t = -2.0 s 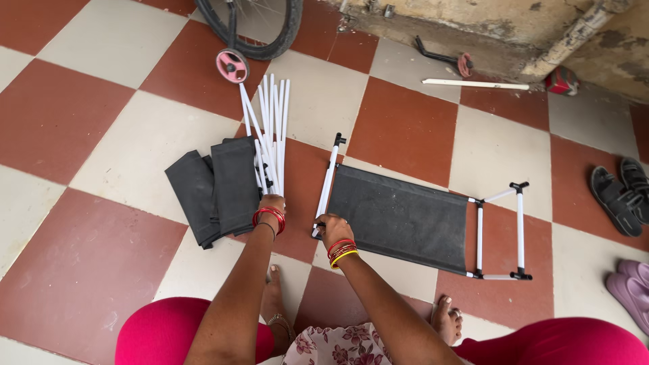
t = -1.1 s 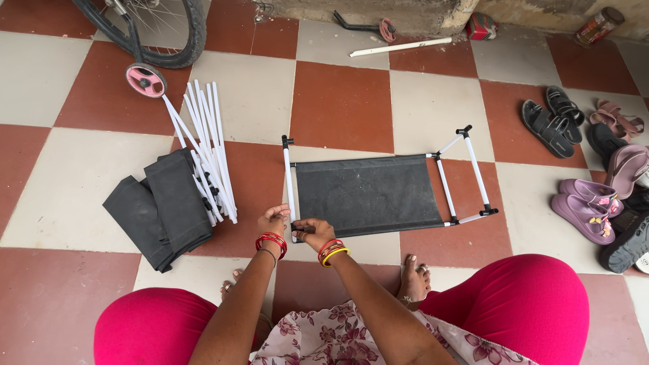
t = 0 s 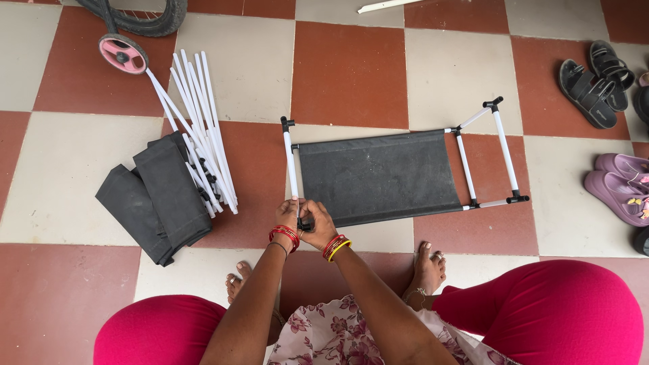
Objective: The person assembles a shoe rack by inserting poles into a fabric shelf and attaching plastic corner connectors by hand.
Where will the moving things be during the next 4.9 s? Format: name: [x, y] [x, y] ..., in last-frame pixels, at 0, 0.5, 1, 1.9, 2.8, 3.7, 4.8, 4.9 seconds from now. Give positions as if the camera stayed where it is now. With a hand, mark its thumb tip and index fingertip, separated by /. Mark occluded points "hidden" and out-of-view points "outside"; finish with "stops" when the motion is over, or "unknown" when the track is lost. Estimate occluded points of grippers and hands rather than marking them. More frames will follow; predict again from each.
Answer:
black fabric shelf with white pole frame: [377, 177] [379, 176] [379, 177] [395, 175] [394, 180] [389, 179] stops
white plastic pole: [291, 169] [293, 164] [296, 162] [296, 160] [304, 176] stops
left hand: [294, 196]/[304, 202] [295, 190]/[304, 199] [303, 185]/[309, 199] [287, 182]/[295, 193] [308, 216]/[298, 213] [302, 209]/[300, 217] [304, 212]/[300, 212] [303, 212]/[308, 214]
right hand: [292, 232]/[301, 214] [291, 229]/[304, 212] [300, 219]/[310, 209] [320, 214]/[325, 207] [319, 229]/[325, 217] [318, 215]/[319, 212] stops

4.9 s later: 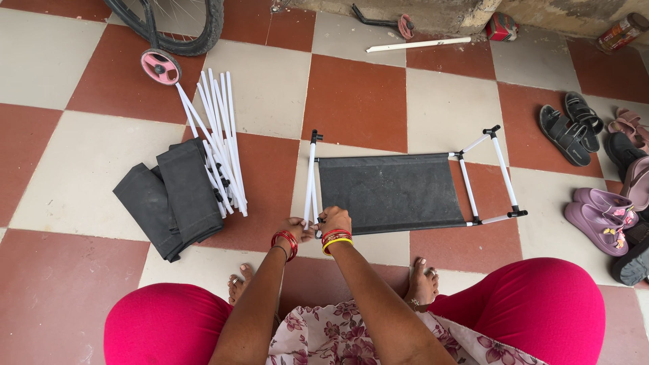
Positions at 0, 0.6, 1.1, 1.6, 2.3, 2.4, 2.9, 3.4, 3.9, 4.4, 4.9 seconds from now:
black fabric shelf with white pole frame: [389, 193] [390, 193] [383, 191] [372, 186] [368, 182] [368, 182] [386, 185] [387, 190] [364, 175] [367, 177] [363, 183]
white plastic pole: [309, 184] [302, 176] [253, 165] [223, 157] [229, 170] [229, 168] hidden hidden hidden hidden hidden
black plastic corner connector: [516, 212] [516, 212] [516, 212] [516, 212] [516, 212] [516, 212] [516, 212] [516, 212] [516, 212] [479, 226] [482, 245]
left hand: [304, 221]/[308, 223] [305, 220]/[308, 220] [265, 206]/[264, 207] [241, 196]/[240, 199] [232, 206]/[224, 204] [233, 209]/[225, 206] [312, 208]/[313, 208] [311, 208]/[311, 207] [264, 172]/[265, 172] [285, 192]/[274, 177] [359, 211]/[371, 200]
right hand: [318, 225]/[322, 219] [319, 223]/[323, 216] [318, 218]/[320, 212] [310, 217]/[315, 208] [310, 216]/[316, 206] [311, 215]/[316, 206] [318, 215]/[324, 199] [364, 231]/[368, 216] [429, 223]/[449, 220] [439, 227]/[472, 224] [440, 231]/[454, 236]

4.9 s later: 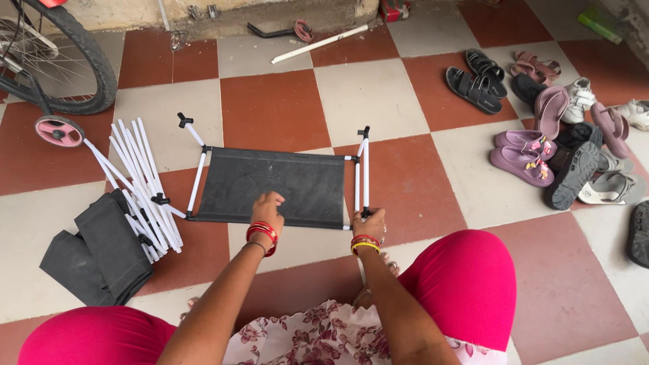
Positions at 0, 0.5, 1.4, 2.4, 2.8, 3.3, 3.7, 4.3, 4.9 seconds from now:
black fabric shelf with white pole frame: [274, 188] [278, 188] [279, 182] [280, 181] [278, 180] [279, 179] [279, 180] [287, 176] [276, 184]
white plastic pole: [366, 173] [366, 173] [365, 177] [368, 170] [364, 172] [365, 171] [365, 172] [355, 164] [352, 176]
black plastic corner connector: [366, 213] [364, 220] [377, 209] [380, 203] [382, 204] [382, 205] [382, 205] [380, 207] hidden
left hand: [273, 214]/[281, 201] [349, 219]/[357, 211] [350, 198]/[350, 194] [365, 201]/[359, 207] [361, 203]/[357, 209] [363, 202]/[359, 209] [363, 202]/[359, 209] [339, 194]/[340, 197] [342, 211]/[333, 210]
right hand: [356, 211]/[371, 212] [382, 210]/[369, 213] [355, 217]/[366, 212] [354, 209]/[364, 214] [355, 211]/[365, 216] [355, 213]/[364, 212] [356, 213]/[365, 213] [361, 223]/[360, 217] [354, 215]/[361, 217]

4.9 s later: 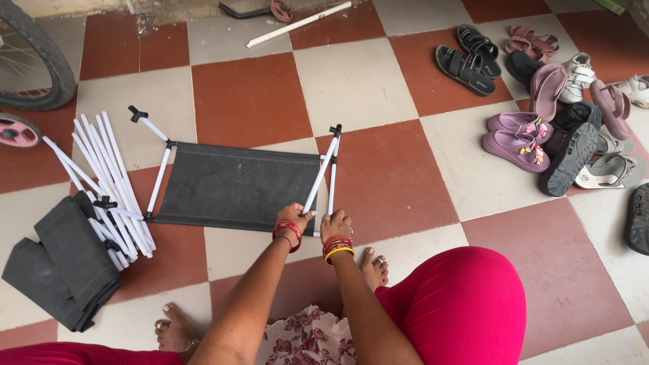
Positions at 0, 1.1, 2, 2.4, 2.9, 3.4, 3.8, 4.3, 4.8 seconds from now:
left hand: [314, 212]/[305, 211] [318, 216]/[311, 217] [324, 216]/[315, 219] [313, 213]/[309, 218] [309, 208]/[311, 219] [302, 205]/[307, 219] [310, 214]/[301, 215] [302, 207]/[300, 216] [294, 205]/[297, 220]
right hand: [327, 216]/[334, 218] [318, 231]/[320, 225] [319, 223]/[321, 224] [318, 224]/[318, 225] [315, 225]/[317, 222] [317, 224]/[318, 222] [322, 217]/[317, 222] [319, 219]/[314, 223] [320, 223]/[315, 221]

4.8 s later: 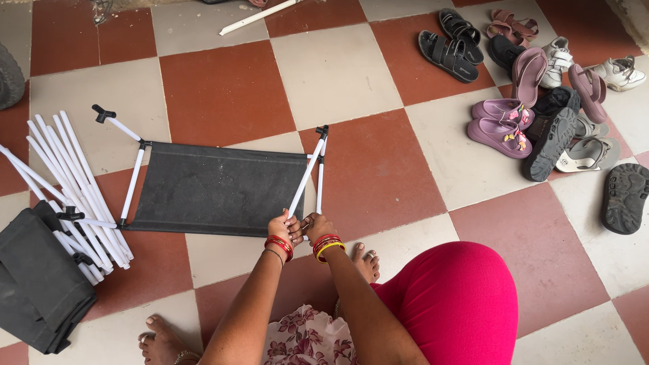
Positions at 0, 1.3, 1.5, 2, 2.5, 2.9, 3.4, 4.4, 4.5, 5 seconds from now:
white plastic pole: [305, 178] [308, 184] [310, 182] [309, 184] [249, 175] [178, 181] [84, 207] [96, 230] [95, 227] hidden
black plastic corner connector: [307, 223] [307, 224] [308, 225] [315, 231] [321, 237] stops
left hand: [283, 208]/[287, 224] [301, 217]/[294, 219] [294, 218]/[301, 228] [287, 221]/[298, 233] [243, 219]/[260, 229] [186, 230]/[202, 235] [112, 246]/[129, 249] [115, 261]/[120, 259] [115, 263]/[118, 261] [149, 251]/[146, 254]
right hand: [311, 226]/[305, 224] [305, 227]/[306, 228] [308, 225]/[306, 227] [315, 219]/[325, 222] [266, 224]/[264, 217] [198, 246]/[195, 230] [141, 270]/[139, 247] [163, 281]/[163, 268] [167, 280]/[168, 270] [201, 268]/[199, 258]

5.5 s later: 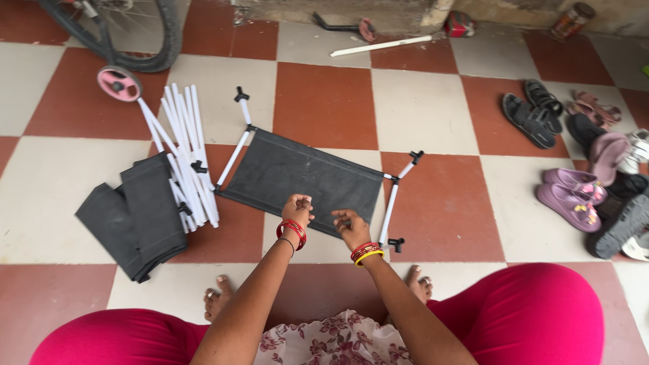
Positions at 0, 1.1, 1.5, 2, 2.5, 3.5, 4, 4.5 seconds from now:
black plastic corner connector: [396, 243] [397, 237] [399, 238] [396, 238] [401, 234] [396, 230] stops
left hand: [310, 199]/[309, 200] [400, 242]/[402, 230] [408, 236]/[393, 235] [395, 236]/[393, 229] [406, 238]/[399, 225] [407, 231]/[388, 235] [393, 236]/[400, 230] [405, 237]/[395, 230]
right hand: [338, 224]/[336, 214] [389, 240]/[391, 236] [398, 233]/[392, 240] [390, 242]/[394, 239] [392, 239]/[391, 240] [390, 237]/[389, 238] stops

